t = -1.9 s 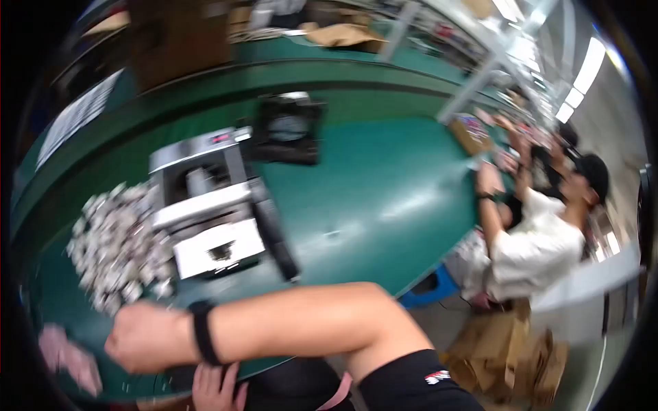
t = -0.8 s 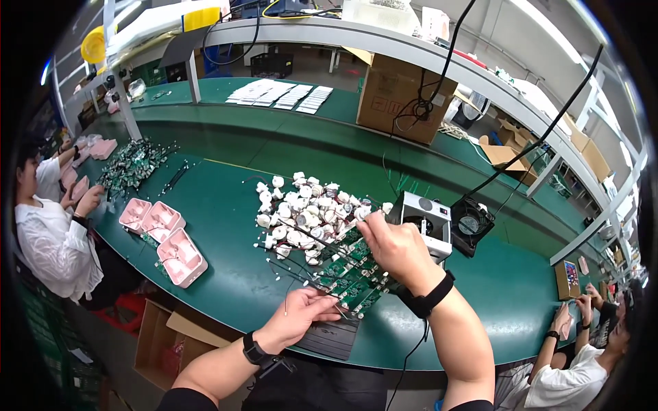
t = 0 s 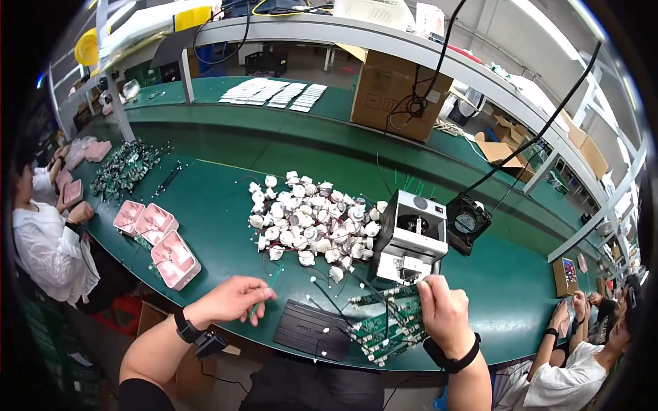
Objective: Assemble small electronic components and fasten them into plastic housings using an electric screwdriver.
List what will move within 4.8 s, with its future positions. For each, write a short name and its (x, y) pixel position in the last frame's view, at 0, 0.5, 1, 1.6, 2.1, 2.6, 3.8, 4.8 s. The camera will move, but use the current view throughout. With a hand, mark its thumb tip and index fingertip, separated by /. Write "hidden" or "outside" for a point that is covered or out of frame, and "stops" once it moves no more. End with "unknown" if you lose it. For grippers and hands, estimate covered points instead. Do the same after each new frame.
green circuit board panel with wires: (391, 324) (411, 378) (409, 321) (396, 301) (398, 297) (402, 305) (398, 307) (374, 338)
thin green board strip: (270, 285) (329, 148) (355, 171) stops
left hand: (268, 295)/(274, 305) (317, 156)/(309, 148) (396, 331)/(401, 331) (387, 305)/(389, 305) (377, 285)/(391, 297) (392, 294)/(423, 311) (403, 328)/(409, 329) (356, 292)/(396, 304)
right hand: (421, 284)/(424, 286) (441, 346)/(446, 346) (412, 281)/(423, 283) (389, 264)/(407, 268) (394, 252)/(410, 255) (394, 250)/(405, 252) (408, 270)/(417, 275) (379, 291)/(379, 283)

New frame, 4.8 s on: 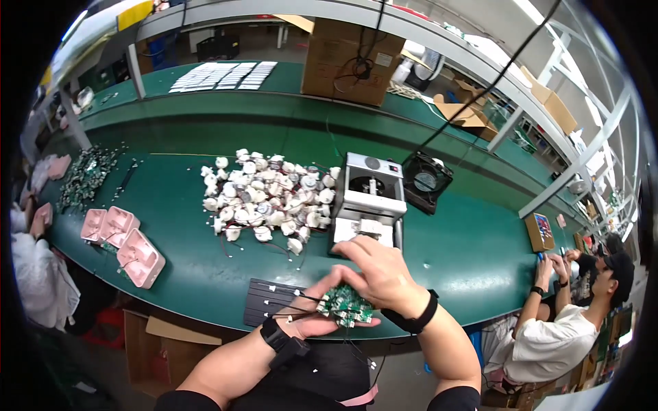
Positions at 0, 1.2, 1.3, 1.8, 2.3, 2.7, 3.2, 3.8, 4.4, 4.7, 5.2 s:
black rectangular mat: (280, 304) (276, 307) (283, 310) (356, 319) (463, 237) (457, 235) (452, 244) (450, 237) (455, 237) stops
thin green board strip: hidden hidden hidden hidden hidden (473, 223) (469, 222) (457, 201) hidden hidden hidden
left hand: (320, 260)/(366, 269) (217, 314)/(206, 284) (234, 321)/(224, 286) (275, 326)/(264, 290) (287, 324)/(282, 295) (280, 318)/(275, 301) (277, 321)/(274, 308) unknown
right hand: (343, 256)/(342, 249) (295, 329)/(313, 291) (293, 335)/(314, 289) (354, 349)/(386, 310) (451, 254)/(482, 242) (452, 259)/(477, 240) (470, 233)/(474, 237) (462, 218)/(463, 218) (461, 218)/(466, 219) (450, 201)/(459, 197) (445, 263)/(468, 245)

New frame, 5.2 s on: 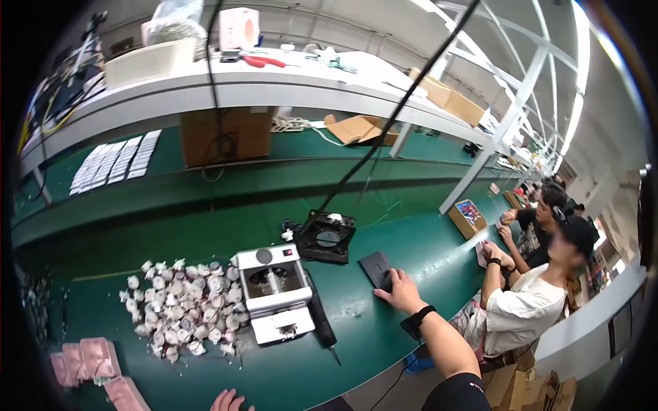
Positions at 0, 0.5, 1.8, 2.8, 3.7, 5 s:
black rectangular mat: (378, 272) (315, 369) (214, 398) (93, 297) stops
pink plastic housing: (125, 396) (125, 396) (125, 396) (125, 396) (194, 397) (313, 361)
pink plastic housing: (99, 358) (99, 358) (99, 358) (99, 358) (151, 389) (257, 379)
pink plastic housing: (74, 361) (74, 361) (74, 361) (73, 355) (112, 385) (201, 390)
left hand: (255, 408)/(243, 394) outside outside/(192, 381) (90, 353)/(83, 353) (136, 398)/(129, 391) (112, 376)/(102, 374)
right hand: (375, 294)/(393, 269) (338, 383)/(331, 348) outside/(212, 385) outside/(200, 389) outside/(230, 401) (339, 379)/(339, 364)

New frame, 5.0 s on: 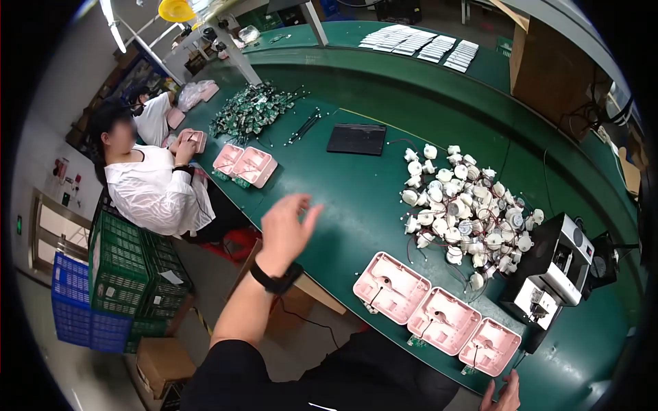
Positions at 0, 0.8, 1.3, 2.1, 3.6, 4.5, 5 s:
pink plastic housing: (255, 166) (307, 212) (343, 249) (351, 257) stops
small white motor with wires: hidden hidden hidden hidden hidden (446, 207) (420, 203)
small white motor with wires: hidden hidden hidden hidden (423, 167) (475, 115) (416, 71)
small white motor with wires: hidden hidden hidden hidden hidden (456, 120) (395, 81)
small white motor with wires: hidden hidden hidden hidden hidden (435, 136) (375, 106)
left hand: (319, 209)/(307, 200) (317, 237)/(317, 228) (356, 278)/(356, 268) (386, 232)/(388, 214) (419, 175)/(419, 167) (461, 129)/(469, 99) (395, 92)/(406, 60)
right hand: (494, 381)/(511, 371) (496, 375)/(515, 363) (495, 371)/(512, 360) (498, 371)/(521, 357) (463, 380)/(481, 366) (458, 202)/(472, 181) (408, 213)/(404, 218)

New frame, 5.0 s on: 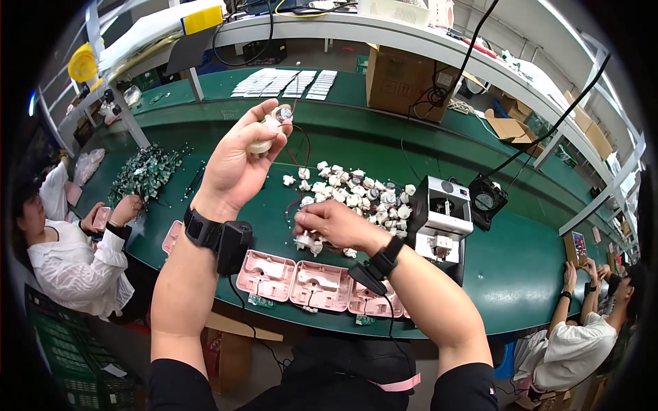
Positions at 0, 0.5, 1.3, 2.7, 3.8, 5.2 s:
small white motor with wires: (305, 209) (425, 362) (453, 388) (422, 326) (419, 298) (419, 298)
small white motor with wires: (283, 114) (380, 306) (394, 373) (404, 367) (385, 351) (359, 348)
small white motor with wires: (269, 124) hidden hidden (388, 371) hidden hidden
small white motor with wires: (258, 145) (364, 325) hidden (371, 376) (362, 356) (337, 367)
left hand: (270, 131)/(275, 107) (382, 303)/(391, 292) (406, 379)/(409, 372) (397, 357)/(412, 367) (380, 360)/(386, 343) (353, 349)/(375, 349)
right hand: (299, 219)/(297, 225) (393, 335)/(397, 347) (442, 377)/(430, 385) (417, 339)/(424, 326) (425, 339)/(424, 327) (368, 359)/(372, 352)

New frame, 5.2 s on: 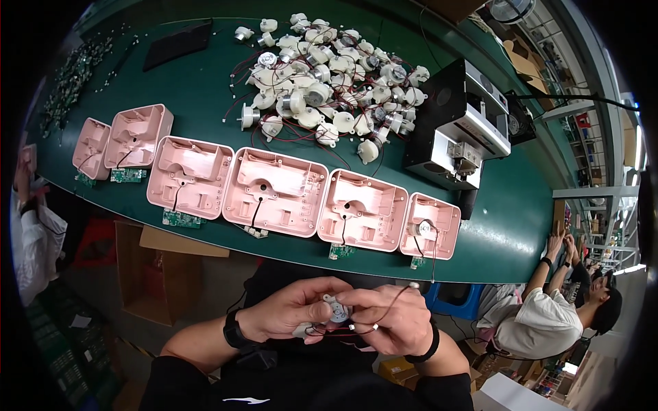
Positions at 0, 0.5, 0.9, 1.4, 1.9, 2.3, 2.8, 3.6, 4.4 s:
small white motor with wires: (337, 309) (353, 253) (349, 217) (357, 209) stops
small white motor with wires: hidden hidden (301, 308) (304, 290) (301, 290) (284, 202) (276, 186) stops
small white motor with wires: (302, 330) (296, 325) (275, 340) (260, 330) (247, 320) (238, 313) (237, 296) (236, 310) (239, 291)
left hand: (328, 308)/(355, 298) (322, 293)/(338, 285) (304, 316)/(319, 307) (318, 318)/(309, 286) (302, 313)/(294, 277) (244, 285)/(247, 276) (237, 300)/(249, 289) (246, 322)/(244, 287) (253, 303)/(255, 270)
right hand: (348, 323)/(357, 315) (350, 277)/(362, 266) (356, 228)/(354, 215) (371, 284)/(377, 266) (299, 312)/(298, 299) (275, 222)/(270, 205) (271, 203)/(265, 193) (254, 301)/(257, 296) (265, 301)/(270, 303)

